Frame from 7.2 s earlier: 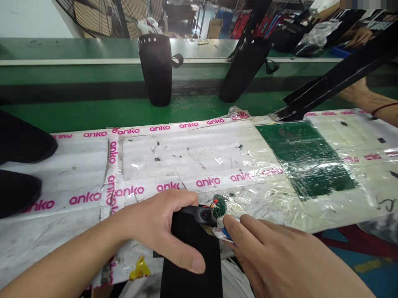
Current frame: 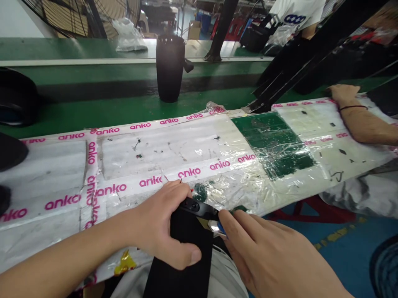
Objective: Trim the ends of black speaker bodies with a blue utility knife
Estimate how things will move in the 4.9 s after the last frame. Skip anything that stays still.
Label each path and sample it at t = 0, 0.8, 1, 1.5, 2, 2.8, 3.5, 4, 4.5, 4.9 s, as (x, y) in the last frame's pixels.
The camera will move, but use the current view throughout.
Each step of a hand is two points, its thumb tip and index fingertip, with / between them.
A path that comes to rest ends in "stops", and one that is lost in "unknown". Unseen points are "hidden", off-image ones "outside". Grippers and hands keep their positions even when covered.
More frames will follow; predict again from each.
black speaker body: (183, 252) (184, 251) (185, 250) (190, 251) (186, 258) (181, 241) (179, 242) (181, 229) (182, 224) (182, 232)
blue utility knife: (220, 228) (219, 228) (218, 227) (222, 225) (253, 234) (225, 220) hidden hidden (210, 215) (212, 212)
left hand: (199, 257)/(186, 209) (199, 259)/(184, 210) (195, 262)/(183, 213) (199, 249)/(186, 211) (198, 249)/(178, 214) (188, 265)/(195, 192) (194, 240)/(175, 202) (192, 241)/(178, 200) (190, 242)/(180, 199) (191, 235)/(178, 198)
right hand: (241, 232)/(215, 218) (242, 235)/(218, 223) (245, 237)/(218, 225) (248, 242)/(226, 235) (253, 240)/(240, 235) (199, 228)/(207, 203) unknown

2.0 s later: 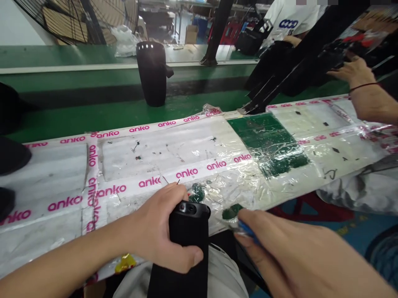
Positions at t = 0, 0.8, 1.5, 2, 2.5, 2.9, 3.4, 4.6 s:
black speaker body: (183, 252) (179, 237) (177, 238) (179, 226) (180, 221) (180, 228) (178, 232) (177, 227)
blue utility knife: (246, 229) (221, 217) hidden hidden (208, 213) stops
left hand: (195, 244)/(176, 211) (186, 259)/(192, 190) (191, 236)/(173, 201) (189, 236)/(176, 199) (187, 238)/(178, 197) (189, 231)/(176, 197) (188, 231)/(175, 198) (189, 230)/(179, 198)
right hand: (247, 234)/(235, 231) (197, 225)/(204, 201) unknown

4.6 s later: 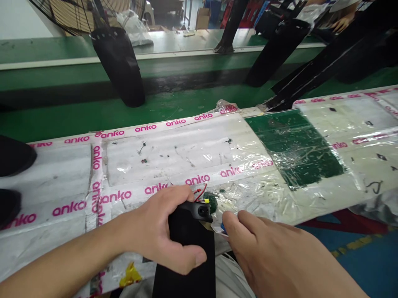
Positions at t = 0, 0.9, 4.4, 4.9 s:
black speaker body: (187, 252) (189, 274) (148, 280) (169, 279)
blue utility knife: (222, 228) (352, 234) hidden hidden
left hand: (201, 257)/(188, 214) (203, 249)/(183, 216) outside/(136, 179) outside/(157, 193)
right hand: (234, 230)/(217, 215) (293, 232)/(283, 231) unknown

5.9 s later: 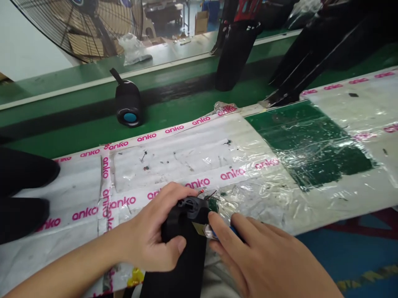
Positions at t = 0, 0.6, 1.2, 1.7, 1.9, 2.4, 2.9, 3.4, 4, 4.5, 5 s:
black speaker body: (178, 251) (175, 244) (179, 262) (182, 268) (220, 271) (185, 277) (165, 279) (170, 272) (177, 276) stops
blue utility knife: (213, 233) (210, 230) (212, 215) (230, 246) (291, 257) (245, 265) (226, 265) (224, 252) (221, 251) (219, 250) (223, 241)
left hand: (187, 243)/(201, 195) (187, 241)/(201, 196) (185, 235)/(200, 199) (192, 236)/(190, 183) (192, 248)/(198, 199) (184, 272)/(189, 213) (184, 291)/(196, 223) (189, 288)/(198, 230) (191, 274)/(190, 230) (193, 277)/(193, 231) (196, 275)/(198, 234)
right hand: (222, 239)/(210, 219) (237, 238)/(207, 215) (234, 234)/(222, 236) (188, 268)/(212, 216) (254, 254)/(266, 220) outside/(233, 227) (232, 270)/(216, 240) (255, 269)/(218, 237) unknown

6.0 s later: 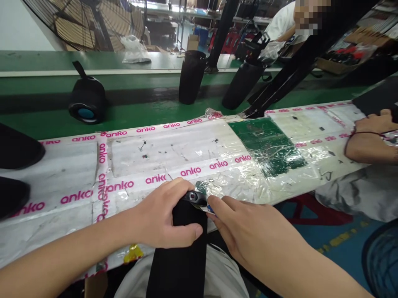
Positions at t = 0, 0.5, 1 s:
left hand: (202, 226)/(194, 207) (202, 226)/(193, 210) (192, 210)/(179, 202)
right hand: (219, 214)/(210, 213) (220, 212)/(217, 219) unknown

